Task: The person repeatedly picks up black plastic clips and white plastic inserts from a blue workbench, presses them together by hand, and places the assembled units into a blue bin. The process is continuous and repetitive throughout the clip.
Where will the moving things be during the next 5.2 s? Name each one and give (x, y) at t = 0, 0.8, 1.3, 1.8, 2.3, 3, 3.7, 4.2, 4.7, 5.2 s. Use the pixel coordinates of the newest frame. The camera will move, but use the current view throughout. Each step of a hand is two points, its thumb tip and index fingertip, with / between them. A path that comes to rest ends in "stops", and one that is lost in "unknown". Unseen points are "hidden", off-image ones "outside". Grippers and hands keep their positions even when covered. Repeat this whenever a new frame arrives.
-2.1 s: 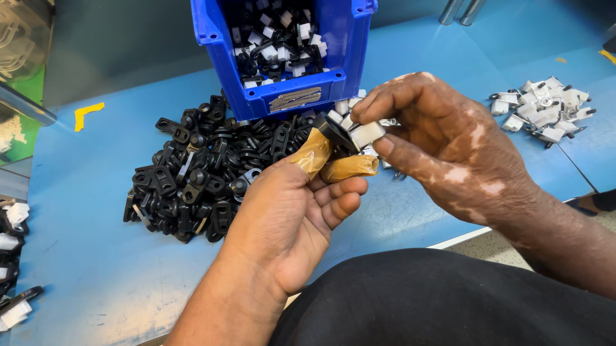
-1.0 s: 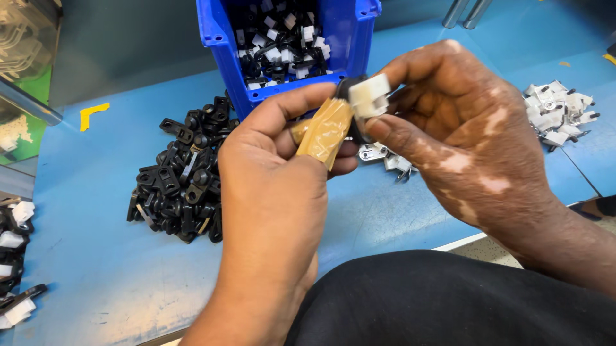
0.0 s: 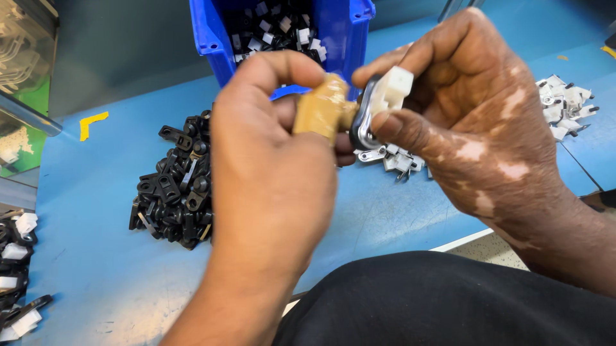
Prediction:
black plastic clip: (361, 115) (350, 89) (343, 70) (397, 58) (381, 104) hidden hidden hidden hidden hidden
white plastic insert with metal tab: (390, 93) (425, 71) (386, 79) (394, 106) (397, 113) hidden hidden hidden hidden hidden
black plastic clip: hidden hidden hidden hidden hidden hidden (319, 167) (321, 146) (361, 147) (357, 137)
white plastic insert with metal tab: hidden hidden hidden hidden hidden hidden (361, 148) (352, 132) (356, 114) (379, 94)
left hand: (331, 110)/(327, 82) (348, 89)/(333, 57) (336, 65)/(325, 17) (358, 86)/(351, 37) (339, 121)/(358, 110) (299, 157)/(292, 140) (297, 161)/(304, 157) (306, 152)/(328, 151) (333, 152)/(334, 117) (344, 121)/(335, 92)
right hand: (391, 126)/(413, 79) (371, 89)/(398, 60) (354, 89)/(364, 57) (360, 146)/(404, 57) (366, 163)/(387, 100) (335, 170)/(335, 150) (371, 137)/(351, 139) (357, 151)/(350, 120) (365, 133)/(355, 108) (364, 128)/(388, 69)

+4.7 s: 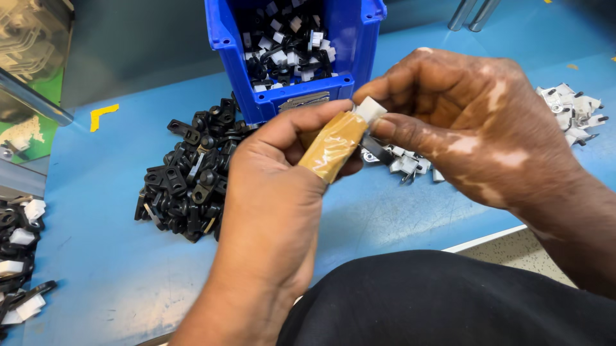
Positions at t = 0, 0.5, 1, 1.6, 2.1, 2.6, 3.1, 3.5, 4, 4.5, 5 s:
black plastic clip: (373, 147) (372, 136) (371, 89) (392, 66) (409, 48) (476, 62) (485, 62) (382, 74) hidden hidden hidden
white plastic insert with metal tab: (370, 112) (398, 92) (395, 58) (419, 87) (464, 44) (483, 92) (486, 91) (397, 73) hidden hidden hidden
black plastic clip: hidden hidden hidden hidden hidden hidden hidden hidden hidden (365, 133) (400, 155)
white plastic insert with metal tab: hidden hidden hidden hidden hidden hidden hidden hidden (355, 145) (387, 124) (405, 133)
left hand: (345, 150)/(348, 115) (359, 119)/(350, 89) (338, 95)/(325, 62) (364, 74)/(327, 34) (373, 81)/(351, 53) (431, 89)/(416, 48) (425, 109)/(392, 63) (321, 198)/(319, 175) (322, 159)/(326, 140) (344, 149)/(364, 141) (371, 156)/(378, 139)
right hand: (378, 132)/(369, 107) (381, 128)/(409, 67) (393, 95)/(424, 57) (377, 98)/(395, 80) (438, 67)/(439, 38) (479, 127)/(500, 60) (475, 127)/(511, 73) (403, 122)/(396, 84) (360, 155)/(362, 140) (401, 143)/(395, 114) (411, 141)/(399, 119)

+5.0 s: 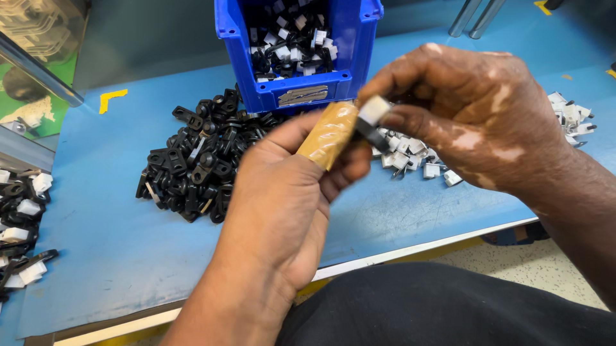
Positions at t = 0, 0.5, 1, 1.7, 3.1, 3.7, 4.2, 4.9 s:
black plastic clip: (372, 135) (358, 91) (385, 96) hidden (404, 43) outside hidden hidden
white plastic insert with metal tab: (374, 111) (377, 78) (412, 42) (466, 9) (415, 66) outside hidden hidden
white plastic insert with metal tab: hidden hidden hidden hidden hidden hidden (348, 182) (383, 137)
left hand: (344, 134)/(352, 119) (338, 123)/(332, 54) (357, 96)/(358, 62) (365, 42)/(361, 4) (327, 57)/(366, 53) (296, 159)/(283, 145) (282, 163)/(288, 136) (342, 162)/(346, 142)
right hand: (379, 119)/(369, 97) (383, 103)/(388, 54) (404, 75)/(431, 26) (417, 24)/(422, 38) (382, 119)/(443, 14) (370, 78)/(387, 8) (356, 198)/(347, 176) (382, 151)/(367, 129)

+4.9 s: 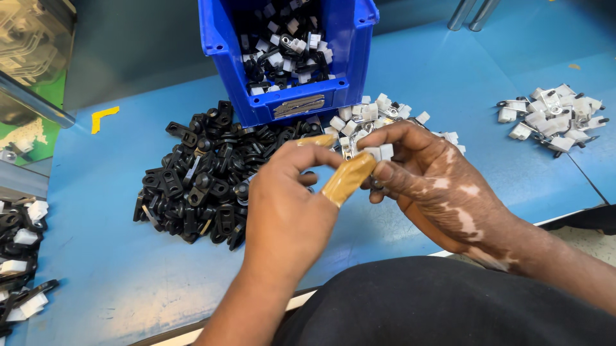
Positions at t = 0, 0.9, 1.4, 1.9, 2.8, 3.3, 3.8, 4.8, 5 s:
black plastic clip: hidden (345, 133) (376, 141) (373, 150) (372, 103) (379, 92) (385, 80) (338, 30) hidden
white plastic insert with metal tab: (379, 154) (379, 135) (380, 103) (388, 110) (412, 80) (403, 73) (385, 128) hidden hidden
left hand: (340, 178)/(342, 158) (322, 153)/(354, 146) (357, 151)/(364, 83) (362, 103)/(352, 67) (352, 96)/(334, 63) (338, 101)/(322, 74) (357, 95)/(347, 58) (312, 194)/(304, 185) (306, 182)/(308, 183)
right hand: (379, 169)/(363, 145) (392, 155)/(391, 124) (383, 119)/(380, 93) (389, 125)/(399, 83) (398, 111)/(403, 76) (378, 100)/(379, 66) (369, 164)/(408, 95) (405, 56)/(404, 27) (355, 167)/(359, 137)

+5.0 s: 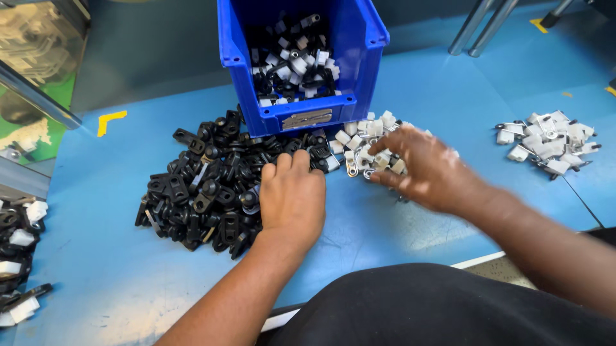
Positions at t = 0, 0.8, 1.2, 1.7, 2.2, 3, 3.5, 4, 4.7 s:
black plastic clip: hidden (288, 196) (302, 213) (305, 215) (303, 213) hidden hidden hidden hidden
pile of white inserts: (380, 146) (370, 156) (361, 156) (358, 162) (349, 178) (345, 182) (354, 191) stops
pile of black clips: (214, 181) (214, 181) (214, 181) (214, 181) (214, 181) (204, 183) (198, 195) (197, 200) (197, 200)
left hand: (312, 187)/(314, 187) (277, 201)/(281, 173) (284, 233)/(298, 194) (291, 230)/(304, 191) (292, 216)/(299, 191) (253, 158)/(233, 146) (312, 170)/(303, 160) (181, 236)/(180, 214) (288, 211)/(297, 179)
right hand: (363, 173)/(367, 144) (405, 177)/(413, 147) (343, 199)/(370, 141) (379, 95)/(383, 94) (351, 164)/(347, 135) (319, 188)/(317, 145) (325, 188)/(321, 154) (363, 158)/(364, 153) (372, 171)/(371, 153)

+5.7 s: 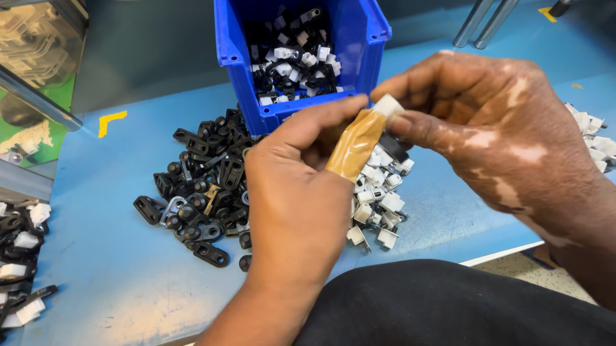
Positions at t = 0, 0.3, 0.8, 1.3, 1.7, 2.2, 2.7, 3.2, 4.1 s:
black plastic clip: (391, 146) (362, 123) (369, 135) (376, 104) (377, 107) (379, 112) hidden hidden hidden
white plastic insert with metal tab: (387, 110) (375, 104) (386, 97) (423, 92) (381, 121) (391, 135) (382, 177) hidden hidden
left hand: (351, 155)/(360, 104) (336, 145)/(342, 72) (342, 148)/(339, 108) (345, 103)/(343, 77) (348, 82)/(327, 52) (343, 105)/(347, 75) (366, 166)/(355, 138) (301, 176)/(296, 165) (328, 165)/(326, 147)
right hand: (389, 124)/(379, 98) (384, 127)/(383, 88) (384, 129)/(407, 81) (402, 111)/(407, 87) (375, 141)/(385, 105) (369, 178)/(414, 110) (348, 206)/(358, 164) (353, 186)/(355, 160) (410, 165)/(397, 159)

